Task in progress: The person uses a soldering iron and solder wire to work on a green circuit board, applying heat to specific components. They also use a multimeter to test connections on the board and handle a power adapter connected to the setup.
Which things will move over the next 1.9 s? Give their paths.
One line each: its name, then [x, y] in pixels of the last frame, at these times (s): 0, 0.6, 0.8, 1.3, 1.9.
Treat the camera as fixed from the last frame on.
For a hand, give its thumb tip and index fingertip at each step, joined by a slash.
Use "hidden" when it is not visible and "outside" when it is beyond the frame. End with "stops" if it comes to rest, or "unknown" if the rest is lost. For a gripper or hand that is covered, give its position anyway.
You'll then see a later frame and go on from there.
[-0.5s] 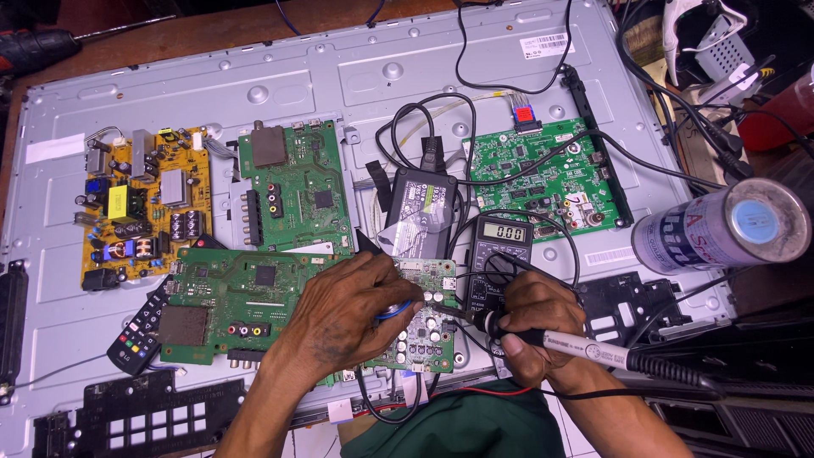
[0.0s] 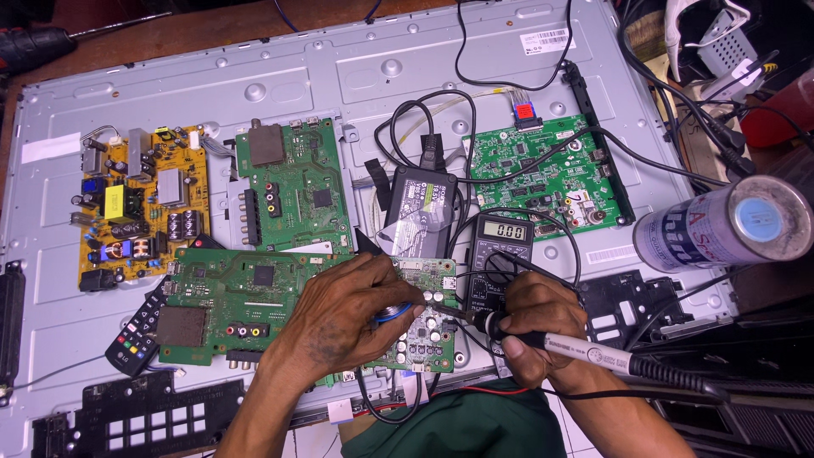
soldering iron: [567, 346] [568, 348] [566, 347] [586, 344] [592, 286]
blue solder wire spool: [393, 312] [395, 310] [393, 311] [352, 300] [320, 306]
left hand: [421, 306]/[419, 301] [423, 305]/[423, 303] [424, 305]/[424, 303] [384, 289]/[385, 280] [332, 303]/[321, 285]
right hand: [509, 337]/[507, 325] [512, 340]/[510, 328] [508, 337]/[508, 326] [532, 341]/[528, 327] [581, 290]/[584, 269]

